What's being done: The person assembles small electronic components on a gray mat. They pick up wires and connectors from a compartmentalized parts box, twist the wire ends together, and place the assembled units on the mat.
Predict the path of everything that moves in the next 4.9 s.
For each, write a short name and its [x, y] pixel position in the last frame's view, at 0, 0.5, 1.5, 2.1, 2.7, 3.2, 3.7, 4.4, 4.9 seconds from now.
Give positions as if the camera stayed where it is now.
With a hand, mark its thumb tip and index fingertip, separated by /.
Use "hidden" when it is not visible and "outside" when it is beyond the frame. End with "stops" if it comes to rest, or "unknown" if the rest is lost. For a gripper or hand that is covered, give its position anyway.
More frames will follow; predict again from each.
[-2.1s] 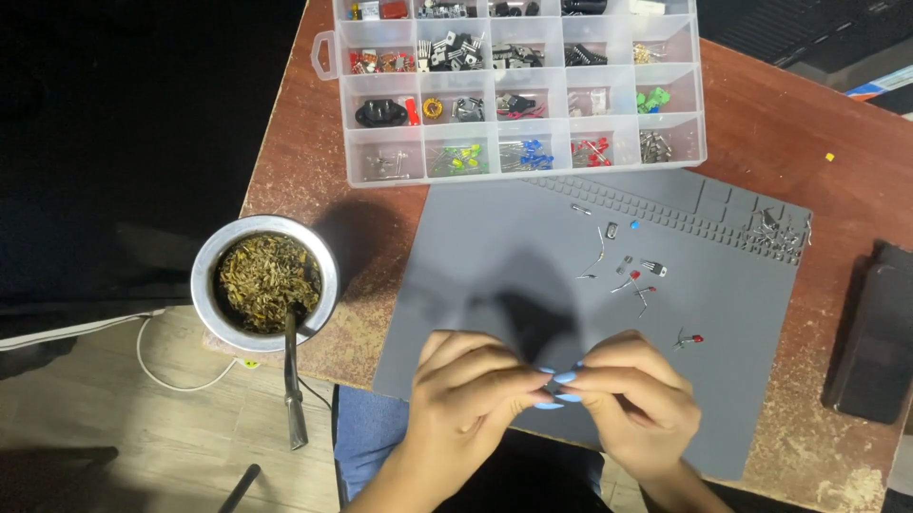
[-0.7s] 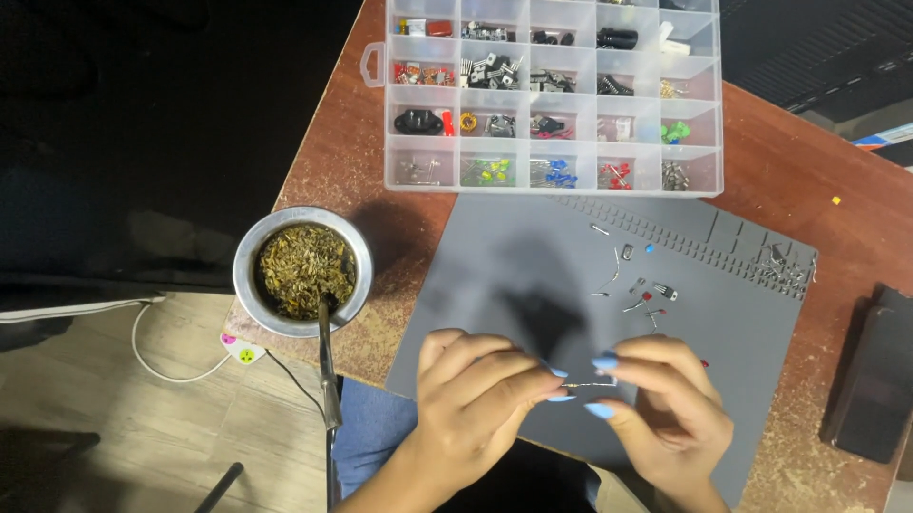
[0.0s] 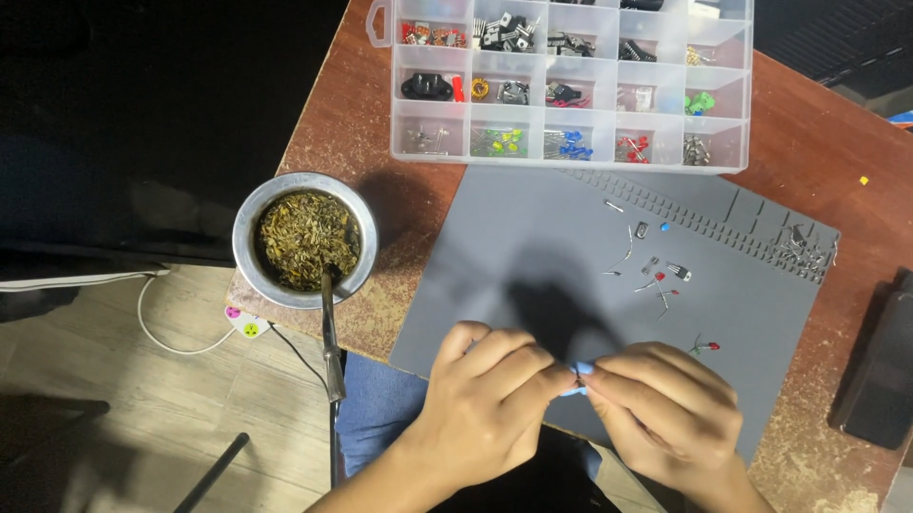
small resistor with wire leads: [582, 379] [578, 381] [579, 375] [586, 382] [578, 373] [582, 377] [586, 381] [597, 371] [608, 383]
left hand: [549, 376]/[572, 375] [560, 381]/[567, 365] [557, 360]/[564, 364] [570, 359]/[574, 373] [549, 349]/[550, 356] [581, 374]/[588, 368] [566, 360]/[572, 364] [562, 357]/[564, 349] [582, 370]/[586, 365]
right hand: [590, 376]/[589, 378] [580, 387]/[587, 378] [585, 376]/[584, 373] [591, 373]/[592, 386] [596, 374]/[595, 383] [587, 366]/[599, 385] [587, 371]/[597, 393] [589, 387]/[608, 361] [610, 395]/[618, 378]

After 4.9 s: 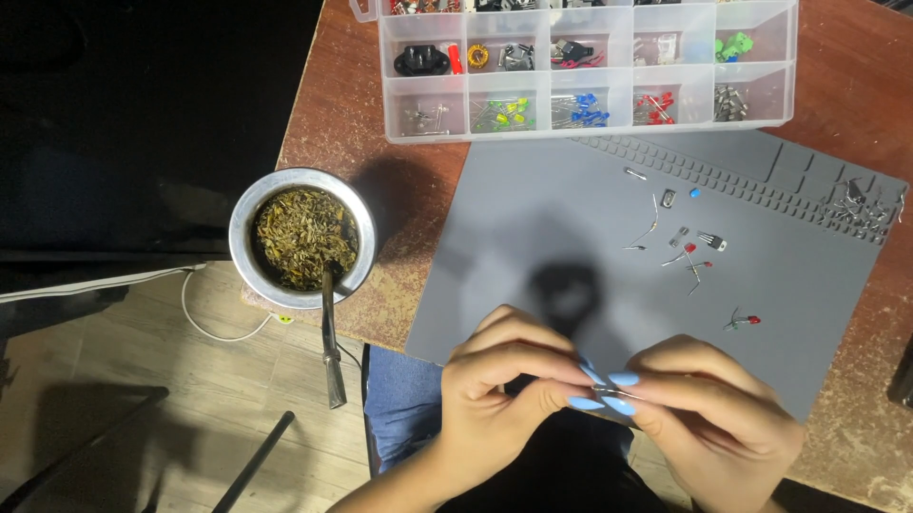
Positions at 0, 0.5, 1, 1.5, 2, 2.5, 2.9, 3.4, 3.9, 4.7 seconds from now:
small wire-lead component: [596, 389] [590, 378] [583, 380] [586, 384] [560, 372] [567, 380] [492, 316] [507, 318] stops
small resistor with wire leads: [615, 392] [601, 382] [592, 383] [597, 383] [605, 365] [585, 383] [683, 207] outside hidden hidden
small black diode: [636, 247] [636, 247] [636, 247] [636, 247] [636, 247] [636, 247] [636, 247] [636, 247] [636, 247] [606, 267]
left hand: [583, 383]/[588, 375] [583, 372]/[581, 370] [575, 367]/[575, 375] [572, 370]/[572, 375] [556, 363]/[554, 368] [561, 373]/[558, 374] [493, 321]/[492, 326] [501, 325]/[503, 327] stops
right hand: [621, 400]/[629, 383] [599, 388]/[603, 377] [605, 377]/[604, 381] [613, 373]/[606, 383] [599, 396]/[618, 357] [598, 385]/[597, 374] [709, 206]/[712, 225] outside [709, 88]/[707, 85] [622, 266]/[628, 261]

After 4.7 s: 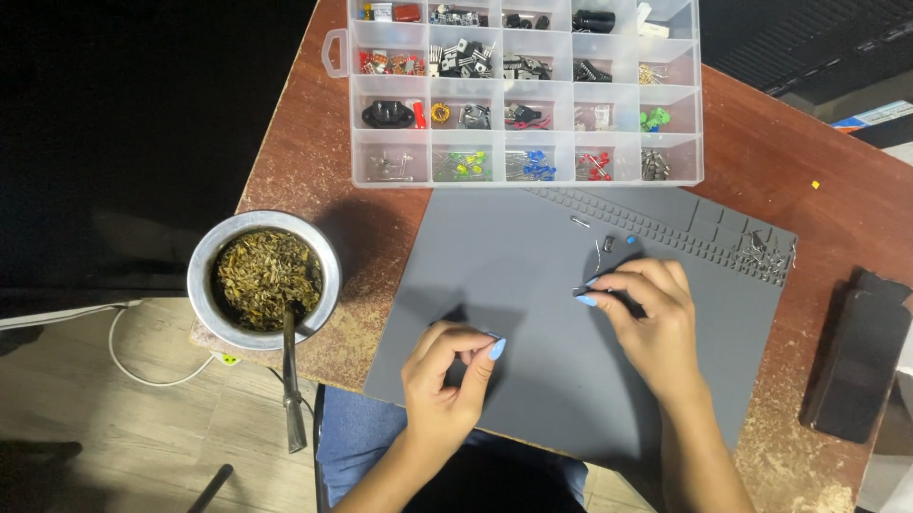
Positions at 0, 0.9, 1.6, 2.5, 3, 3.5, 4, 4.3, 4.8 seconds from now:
small wire-lead component: [495, 338] [499, 339] [501, 359] [508, 343] [510, 349] stops
small black diode: [579, 291] [599, 258] [617, 15] hidden hidden hidden hidden hidden hidden
small silver metal pin: [581, 221] [581, 221] [581, 221] [581, 221] [581, 221] [589, 235] [596, 249] [594, 282] [612, 292]
left hand: [491, 344]/[493, 346] [499, 347]/[498, 350] [492, 355]/[497, 367] [507, 350]/[506, 358] [507, 358]/[507, 361] stops
right hand: [589, 292]/[594, 288] [609, 276]/[615, 279] [626, 23]/[634, 20] [658, 113]/[653, 122] [590, 240]/[598, 224] [582, 242]/[587, 235] [585, 246]/[589, 249] [586, 274]/[575, 263] [610, 302]/[599, 285]

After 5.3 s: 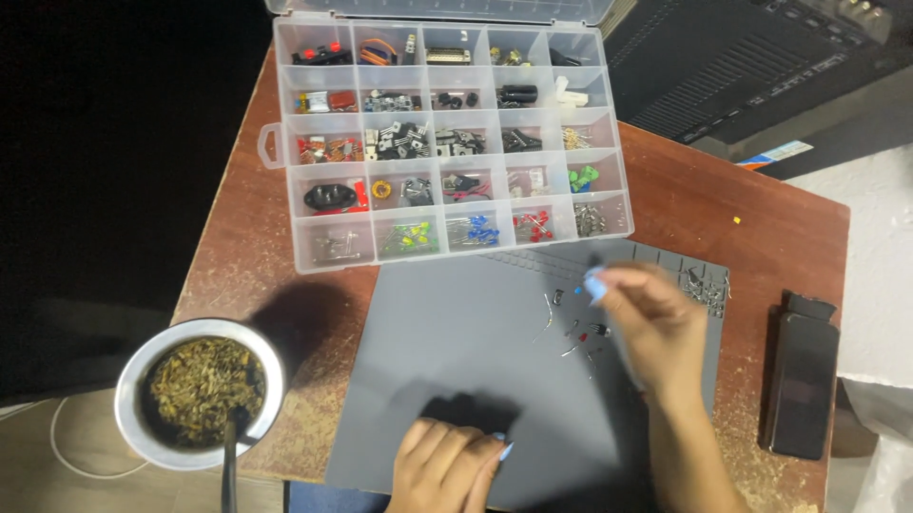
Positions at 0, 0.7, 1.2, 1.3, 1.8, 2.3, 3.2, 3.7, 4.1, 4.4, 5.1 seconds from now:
small silver metal pin: [589, 278] [601, 207] hidden hidden hidden hidden hidden hidden hidden hidden hidden
small rectangular push-button switch: [558, 296] [558, 296] [558, 296] [558, 296] [559, 293] [560, 291] [573, 344] [528, 404] [522, 402] [524, 399] [534, 398]
left hand: [499, 450]/[496, 446] [503, 438]/[504, 437] [508, 435]/[507, 431] [506, 438]/[507, 433] [511, 440]/[508, 439] [506, 446]/[506, 443] [506, 437]/[506, 439] [508, 420]/[510, 411] [500, 415]/[506, 399] [510, 405]/[516, 393] [514, 404]/[523, 422]
right hand: [596, 287]/[598, 279] [619, 212]/[606, 206] [615, 227]/[614, 220] [605, 252]/[611, 251] [568, 306]/[571, 288] [569, 301]/[569, 288] [586, 353]/[576, 363] [538, 406]/[521, 408] [537, 420]/[534, 392] [544, 403]/[533, 394] [548, 406]/[539, 395]

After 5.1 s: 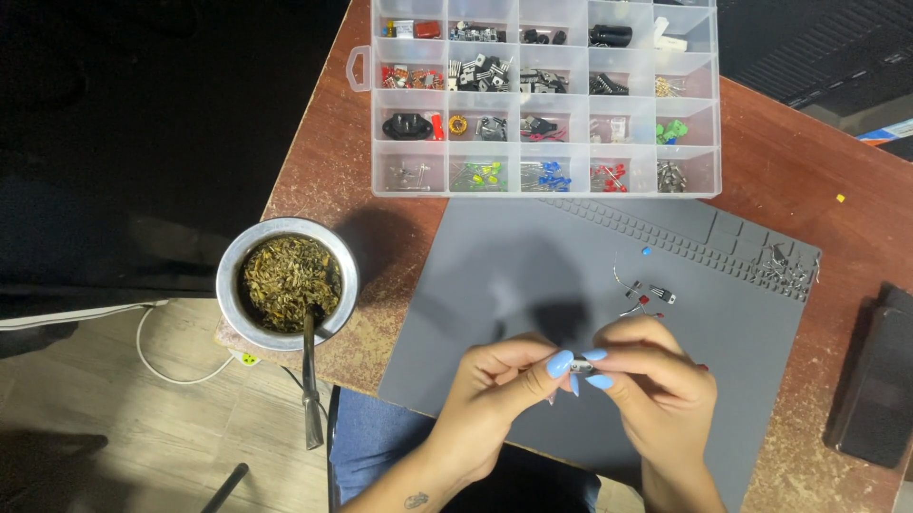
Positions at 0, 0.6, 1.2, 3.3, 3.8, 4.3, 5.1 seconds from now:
small rectangular push-button switch: [581, 366] [578, 371] [572, 359] [579, 96] [552, 104] hidden hidden
left hand: [564, 363]/[571, 382] [562, 367]/[571, 374] [567, 363]/[570, 353] unknown
right hand: [599, 371]/[590, 360] [582, 375]/[583, 364] [577, 354]/[578, 356] [597, 105]/[589, 96] [577, 94]/[559, 113] [581, 90]/[572, 123] [811, 421]/[781, 411]

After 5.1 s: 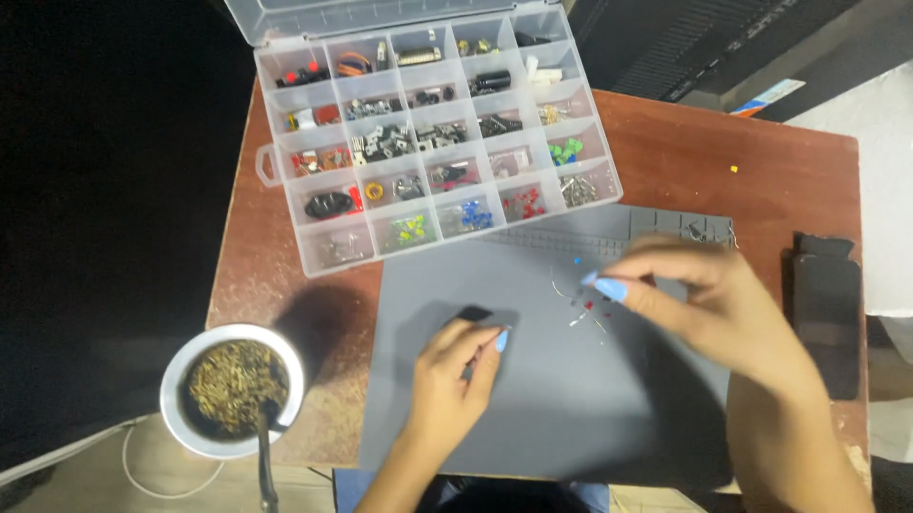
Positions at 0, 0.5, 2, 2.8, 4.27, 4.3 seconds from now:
small wire-lead component: [505, 328] [507, 355] [495, 371] [501, 377] hidden hidden
red LED with wire leads: hidden [659, 347] [577, 344] [522, 382] [539, 409] [540, 408]
left hand: [495, 341]/[505, 336] [496, 367]/[504, 359] [486, 384]/[490, 378] [495, 384]/[498, 382] [524, 417]/[532, 415] [523, 418]/[532, 416]
right hand: [611, 291]/[596, 292] [546, 409]/[543, 406] [590, 349]/[591, 342] [534, 399]/[531, 379] [552, 412]/[551, 414] [552, 411]/[550, 413]

